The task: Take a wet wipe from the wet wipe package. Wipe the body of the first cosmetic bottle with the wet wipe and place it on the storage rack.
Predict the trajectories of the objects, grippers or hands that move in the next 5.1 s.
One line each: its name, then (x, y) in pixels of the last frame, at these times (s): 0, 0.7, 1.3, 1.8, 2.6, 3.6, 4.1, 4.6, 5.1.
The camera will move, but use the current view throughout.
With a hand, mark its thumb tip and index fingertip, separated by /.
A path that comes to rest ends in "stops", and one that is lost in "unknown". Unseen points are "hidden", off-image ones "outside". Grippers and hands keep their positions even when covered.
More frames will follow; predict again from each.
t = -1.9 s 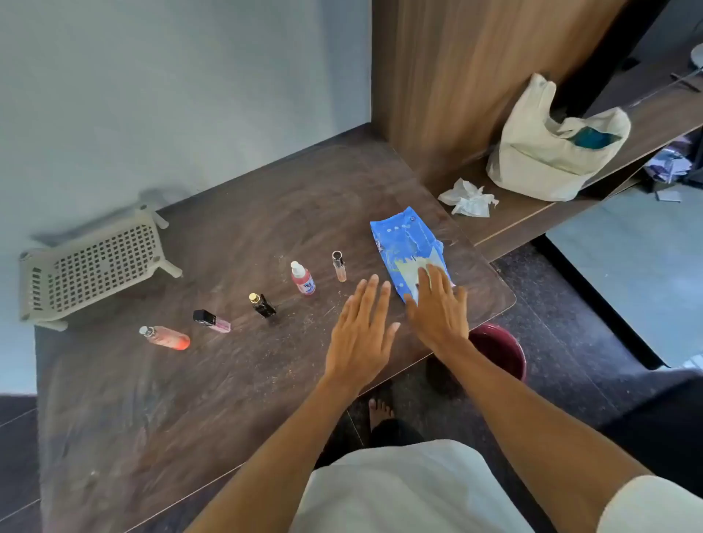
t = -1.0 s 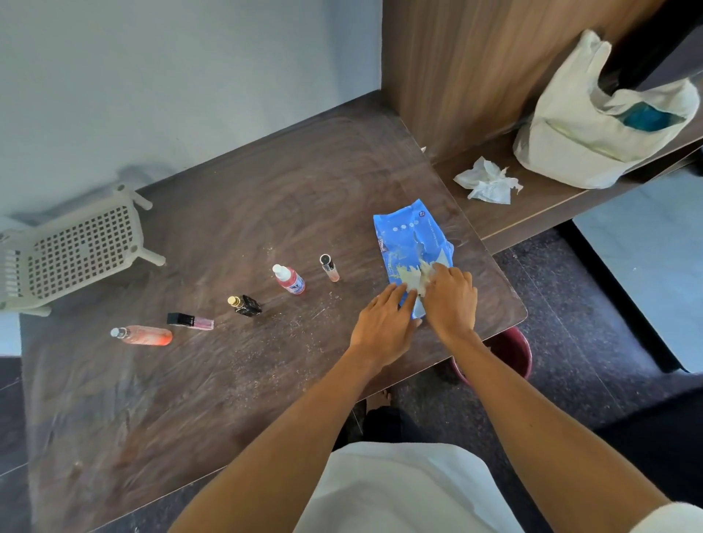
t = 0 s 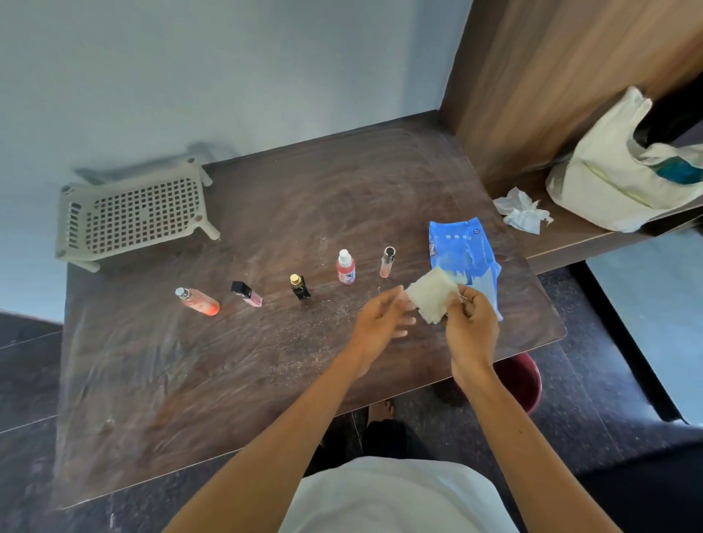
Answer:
white wet wipe: (433, 293) (380, 329) (392, 329) (389, 332) (312, 353) (316, 353) (325, 345) (330, 337) (306, 356)
peach cosmetic tube with round black cap: (387, 262) (387, 262) (368, 290) (351, 317) (297, 346) (304, 343) (312, 343) stops
left hand: (404, 295)/(406, 289) (345, 326)/(351, 310) (397, 262)/(397, 246) (344, 309)/(338, 292) (300, 353)/(293, 350) (299, 355)/(295, 346) (299, 354)/(294, 344) (296, 353)/(292, 345) (296, 354)/(295, 350)
right hand: (456, 294)/(455, 287) (386, 334)/(386, 329) (395, 334)/(391, 326) (393, 335)/(392, 332) (319, 363)/(315, 340) (315, 350)/(313, 338) (327, 342)/(324, 330) (338, 335)/(328, 330) (304, 352)/(301, 342)

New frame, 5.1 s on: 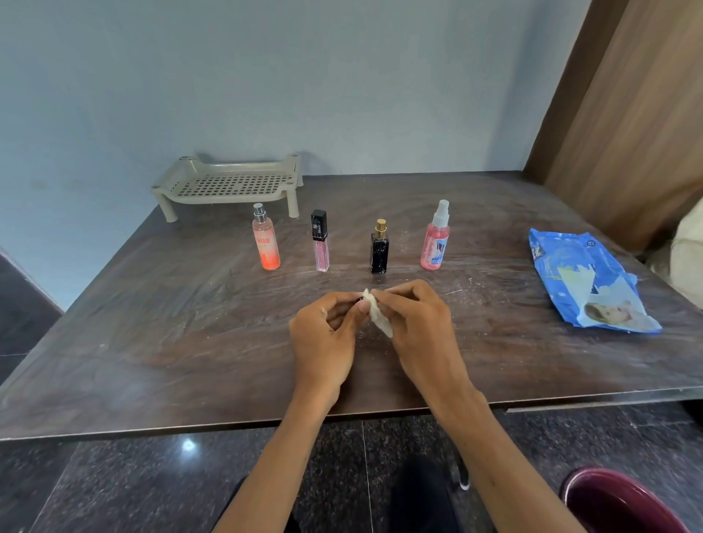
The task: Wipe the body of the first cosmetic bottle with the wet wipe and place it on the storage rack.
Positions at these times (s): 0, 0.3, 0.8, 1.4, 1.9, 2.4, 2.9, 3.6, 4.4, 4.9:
white wet wipe: (378, 313) (410, 312) (402, 313) (389, 314) (408, 315) (387, 317) (376, 315) (376, 314) (379, 316) (382, 313)
peach cosmetic tube with round black cap: (389, 304) (389, 305) (382, 304) (370, 304) (387, 308) (367, 306) (359, 306) (359, 306) (363, 305) (364, 301)
left hand: (368, 301)/(367, 295) (365, 303)/(366, 298) (362, 302)/(364, 297) (367, 311)/(368, 295) (374, 304)/(369, 297) (373, 315)/(369, 300) (370, 314)/(363, 298) (369, 313)/(362, 296) (368, 316)/(363, 298) (374, 303)/(364, 295)
right hand: (378, 304)/(375, 293) (417, 304)/(413, 293) (407, 309)/(403, 291) (394, 307)/(389, 292) (414, 305)/(409, 294) (389, 308)/(384, 292) (369, 310)/(368, 298) (374, 313)/(370, 296) (377, 316)/(374, 296) (378, 299)/(375, 287)

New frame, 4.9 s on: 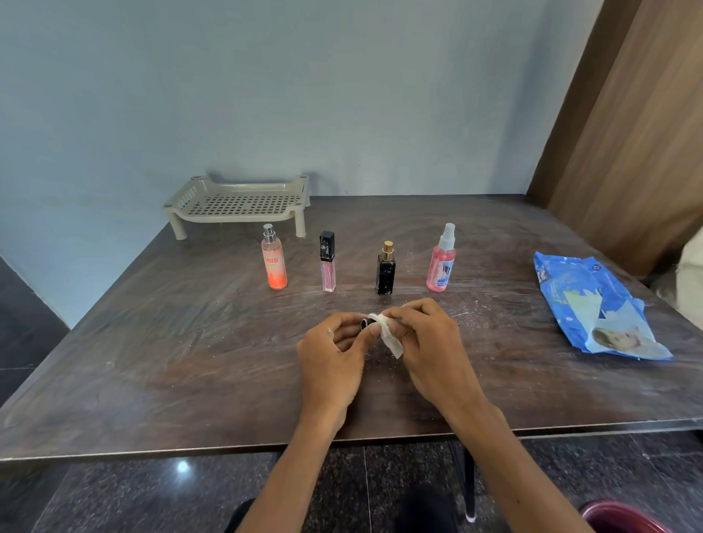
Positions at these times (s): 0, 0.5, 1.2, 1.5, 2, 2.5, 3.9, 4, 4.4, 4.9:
white wet wipe: (389, 335) (415, 337) (417, 332) (376, 331) (411, 332) (383, 333) (417, 336) (405, 334) (402, 336) (376, 333)
peach cosmetic tube with round black cap: (371, 323) (393, 325) (393, 325) (364, 321) (390, 325) (367, 324) (393, 328) (391, 328) (387, 329) (363, 323)
right hand: (385, 321)/(382, 308) (417, 323)/(414, 311) (421, 320)/(415, 316) (373, 319)/(367, 308) (411, 320)/(406, 314) (380, 317)/(376, 308) (422, 321)/(414, 316) (409, 318)/(401, 315) (403, 325)/(400, 313) (376, 321)/(373, 317)

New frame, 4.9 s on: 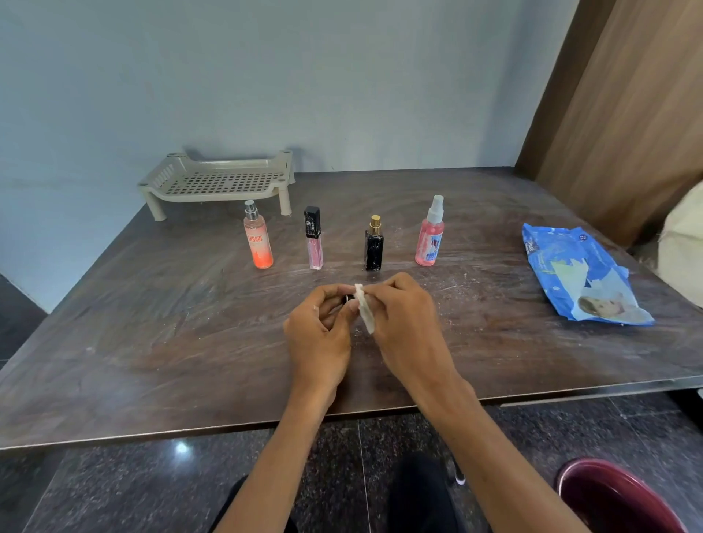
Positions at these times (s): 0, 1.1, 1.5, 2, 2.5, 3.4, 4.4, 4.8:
white wet wipe: (365, 309) (403, 311) (368, 318) (398, 312) (383, 310) (369, 315) (395, 315) (373, 316)
peach cosmetic tube with round black cap: (351, 299) (383, 303) (382, 305) (380, 306) (371, 300) hidden (376, 306) (362, 311)
left hand: (358, 302)/(356, 291) (358, 300)/(357, 295) (357, 293)/(352, 301) (359, 293)/(362, 295) (367, 297)/(366, 293) (353, 290)/(361, 294) (355, 288)/(360, 302) (358, 286)/(363, 303)
right hand: (364, 297)/(362, 293) (405, 302)/(403, 289) (367, 308)/(362, 290) (402, 304)/(396, 290) (383, 298)/(376, 286) (370, 302)/(362, 287) (396, 309)/(392, 289) (375, 304)/(366, 288)

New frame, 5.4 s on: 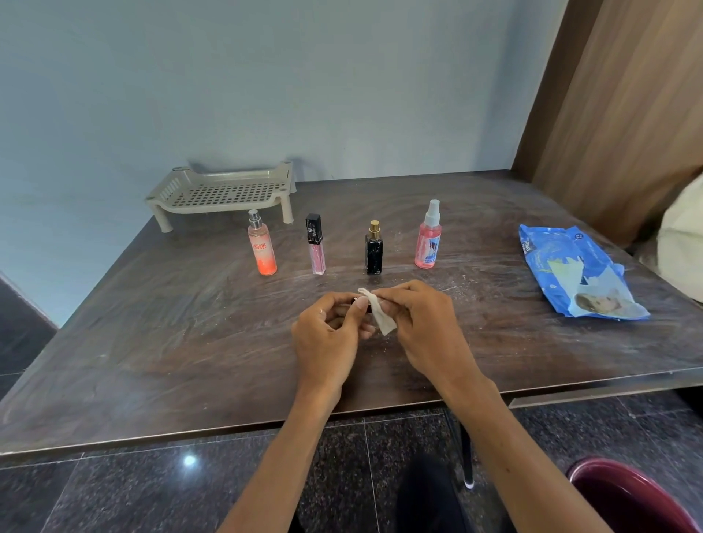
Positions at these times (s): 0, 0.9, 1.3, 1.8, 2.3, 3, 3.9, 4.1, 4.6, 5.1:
white wet wipe: (379, 312) (395, 315) (367, 317) (403, 314) (383, 315) (371, 315) (378, 314) (409, 315) (366, 310) (399, 300)
peach cosmetic tube with round black cap: (368, 307) (379, 307) (381, 307) (383, 307) (370, 307) (350, 300) (364, 303) (378, 306) (350, 300) (364, 295)
left hand: (361, 300)/(364, 299) (358, 295)/(363, 307) (355, 291)/(363, 306) (355, 293)/(361, 305) (349, 289)/(356, 308) (360, 291)/(364, 302) (351, 286)/(358, 305) (351, 285)/(357, 305) (335, 285)/(352, 304) (325, 283)/(339, 295)
right hand: (384, 301)/(374, 285) (398, 310)/(391, 290) (362, 307)/(358, 295) (406, 308)/(399, 295) (388, 314)/(381, 293) (370, 307)/(364, 294) (383, 317)/(375, 297) (412, 310)/(404, 304) (375, 311)/(366, 291) (404, 297)/(407, 284)

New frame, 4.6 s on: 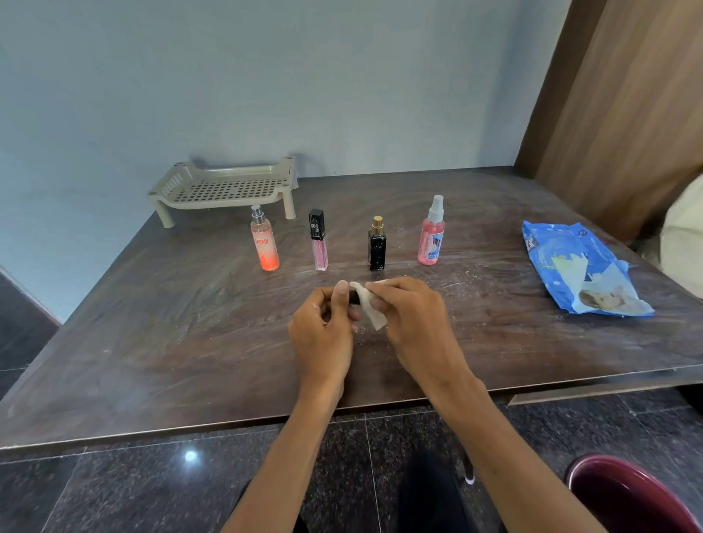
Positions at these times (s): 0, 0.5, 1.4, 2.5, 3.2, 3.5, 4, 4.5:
white wet wipe: (369, 306) (403, 296) (424, 280) (372, 271) (363, 270) (366, 296) (370, 305) (374, 307)
peach cosmetic tube with round black cap: (354, 296) (367, 290) (369, 279) (366, 281) (355, 274) (360, 278) (363, 279) (367, 279)
left hand: (339, 281)/(355, 299) (328, 278)/(343, 291) (385, 281)/(380, 285) (372, 280)/(373, 288) (357, 287)/(364, 263) (359, 298)/(371, 275) (364, 300)/(370, 266) (363, 297)/(372, 287)
right hand: (378, 307)/(369, 287) (407, 293)/(410, 280) (434, 269)/(432, 257) (378, 266)/(368, 251) (374, 264)/(368, 244) (375, 286)/(364, 274) (377, 291)/(362, 281) (381, 294)/(371, 279)

